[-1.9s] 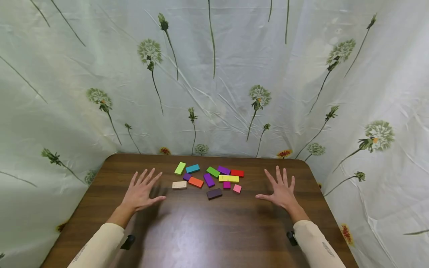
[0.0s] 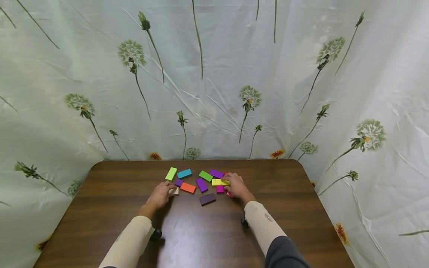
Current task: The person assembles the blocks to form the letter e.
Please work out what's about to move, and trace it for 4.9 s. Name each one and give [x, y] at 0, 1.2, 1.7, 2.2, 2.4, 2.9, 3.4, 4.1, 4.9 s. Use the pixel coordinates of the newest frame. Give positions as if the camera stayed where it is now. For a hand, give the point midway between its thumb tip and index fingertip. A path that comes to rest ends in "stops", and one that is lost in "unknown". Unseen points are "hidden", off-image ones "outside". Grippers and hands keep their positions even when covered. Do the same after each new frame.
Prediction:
long yellow block: [221, 182] [220, 182] [220, 183] [220, 185] [218, 193] [207, 217] [205, 222] stops
right hand: [221, 185] [222, 184] [221, 184] [220, 187] [217, 195] [206, 219] [203, 225] stops

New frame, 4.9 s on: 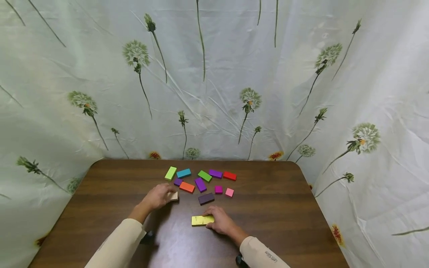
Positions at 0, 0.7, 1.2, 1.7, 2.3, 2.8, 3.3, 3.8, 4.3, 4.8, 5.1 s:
natural wood block: [173, 196] [185, 218] stops
left hand: [171, 197] [181, 221] [183, 223] stops
right hand: [201, 224] [201, 224] [202, 224] [201, 223] [201, 223] [201, 223] [201, 224] [201, 224] [204, 216] [202, 202] [200, 201]

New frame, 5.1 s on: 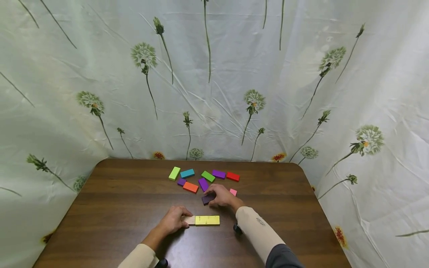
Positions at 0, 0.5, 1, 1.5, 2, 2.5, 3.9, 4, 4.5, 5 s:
dark brown block: [209, 199] [208, 199] [208, 200] [214, 200] [217, 201] [218, 203] [218, 204] [218, 203] [219, 210] [219, 210]
right hand: [204, 201] [204, 202] [204, 202] [207, 203] [212, 204] [213, 206] [213, 205] [214, 204] [211, 193] [200, 184]

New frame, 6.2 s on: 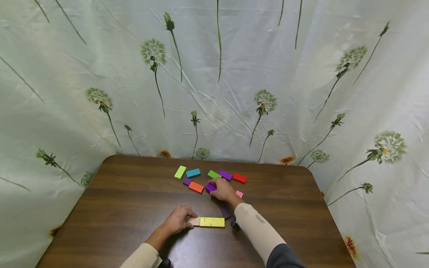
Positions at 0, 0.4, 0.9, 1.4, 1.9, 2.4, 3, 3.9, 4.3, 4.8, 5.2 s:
right hand: [207, 189] [208, 195] [208, 197] [209, 197] [209, 198] [209, 197] [197, 191] [195, 194] stops

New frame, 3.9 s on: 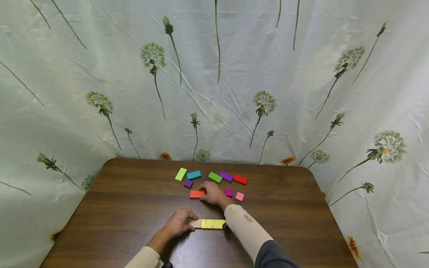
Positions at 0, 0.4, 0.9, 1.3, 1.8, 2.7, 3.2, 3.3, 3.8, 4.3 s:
right hand: [196, 196] [198, 196] [199, 197] [199, 197] [199, 197] [209, 198] [210, 216] [210, 219] [207, 226] [206, 227]

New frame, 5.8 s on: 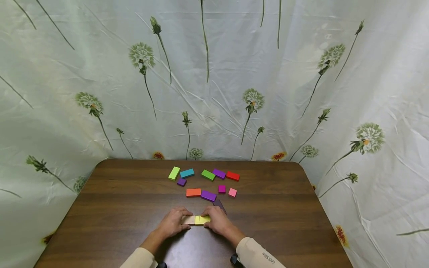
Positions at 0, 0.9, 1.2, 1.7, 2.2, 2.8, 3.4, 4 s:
light lime green block: [174, 173] [177, 173] [175, 173] [174, 174] [172, 189] [179, 200] stops
left hand: [188, 223] [181, 176] [173, 173] [171, 175] [171, 191] [175, 201] stops

